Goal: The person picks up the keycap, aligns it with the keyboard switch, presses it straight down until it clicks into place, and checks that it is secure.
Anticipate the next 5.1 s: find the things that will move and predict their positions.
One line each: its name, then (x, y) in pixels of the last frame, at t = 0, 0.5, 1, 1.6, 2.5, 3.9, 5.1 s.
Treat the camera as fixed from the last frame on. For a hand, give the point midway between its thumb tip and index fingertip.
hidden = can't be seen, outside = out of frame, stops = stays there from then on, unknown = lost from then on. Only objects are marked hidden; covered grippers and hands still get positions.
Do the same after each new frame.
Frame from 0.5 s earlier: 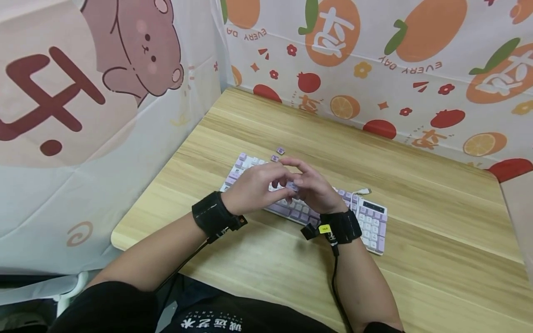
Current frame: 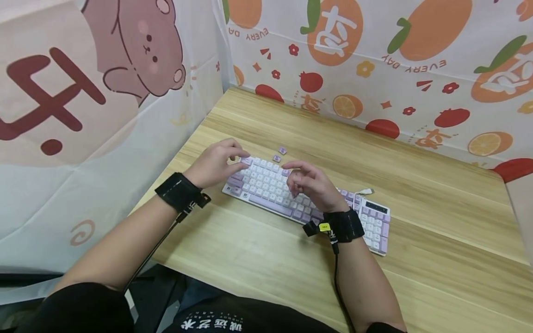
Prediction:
left hand: (234, 163) (226, 167) (228, 167) (223, 164) (224, 164) (226, 167) (227, 170)
right hand: (274, 173) (272, 177) (271, 179) (270, 181) (265, 184) (265, 193) (257, 158)

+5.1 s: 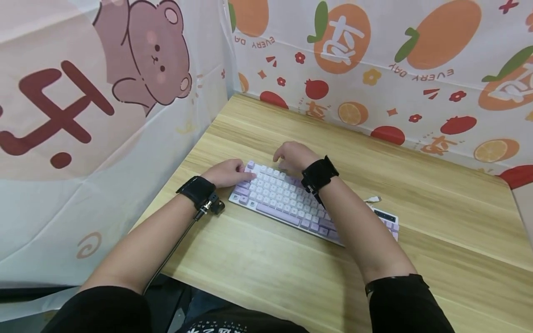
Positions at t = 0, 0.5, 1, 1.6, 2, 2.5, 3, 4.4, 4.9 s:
small purple keycap: hidden hidden hidden (289, 156) (298, 170) (313, 171) (314, 175) (290, 186) (282, 188)
left hand: (233, 177) (233, 176) (233, 176) (233, 176) (233, 176) (234, 175) (239, 156) (273, 188) (269, 190)
right hand: (263, 164) (265, 167) (267, 167) (267, 158) (277, 170) (294, 168) (294, 168) (272, 190) (269, 189)

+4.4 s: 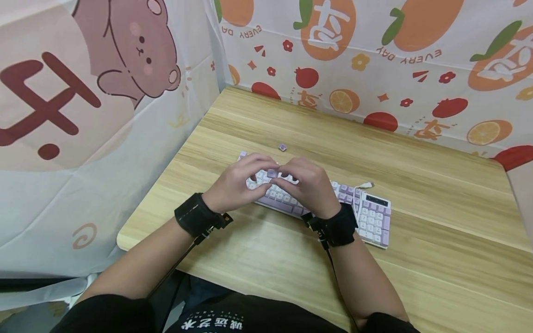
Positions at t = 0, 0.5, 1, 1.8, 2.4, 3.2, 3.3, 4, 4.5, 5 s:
small purple keycap: (278, 174) (270, 176) (265, 176) (227, 184) stops
left hand: (260, 175) (257, 178) (248, 178) (215, 186) (216, 189) (211, 186) stops
right hand: (260, 178) (258, 177) (253, 179) (252, 183) (252, 184) (251, 185) (252, 185) (250, 188) (247, 189) (256, 190)

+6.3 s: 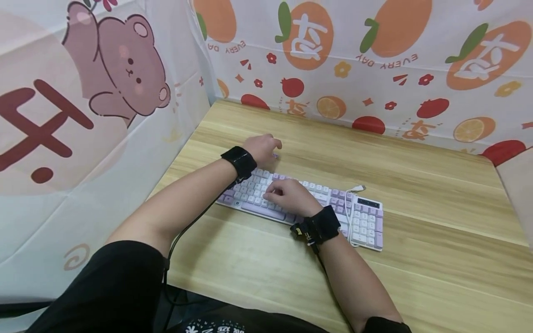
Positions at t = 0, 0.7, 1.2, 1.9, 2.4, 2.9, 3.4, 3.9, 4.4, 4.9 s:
small purple keycap: (276, 154) hidden hidden (284, 162) (275, 171) (274, 172) (267, 180) (249, 185) (239, 194) (237, 200)
left hand: (264, 153) (260, 159) (257, 158) (272, 159) (264, 169) (262, 170) (255, 175) (236, 185) (224, 195) (217, 198)
right hand: (250, 198) (250, 197) (251, 197) (254, 191) (266, 177) (263, 175) (250, 182) (234, 188) (223, 197) (223, 202)

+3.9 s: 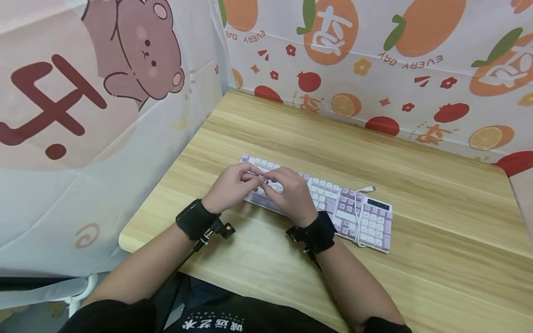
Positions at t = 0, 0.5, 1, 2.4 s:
small purple keycap: (262, 179) (251, 188) (247, 194) (251, 193)
left hand: (250, 178) (237, 188) (228, 190) (229, 189)
right hand: (248, 181) (235, 190) stops

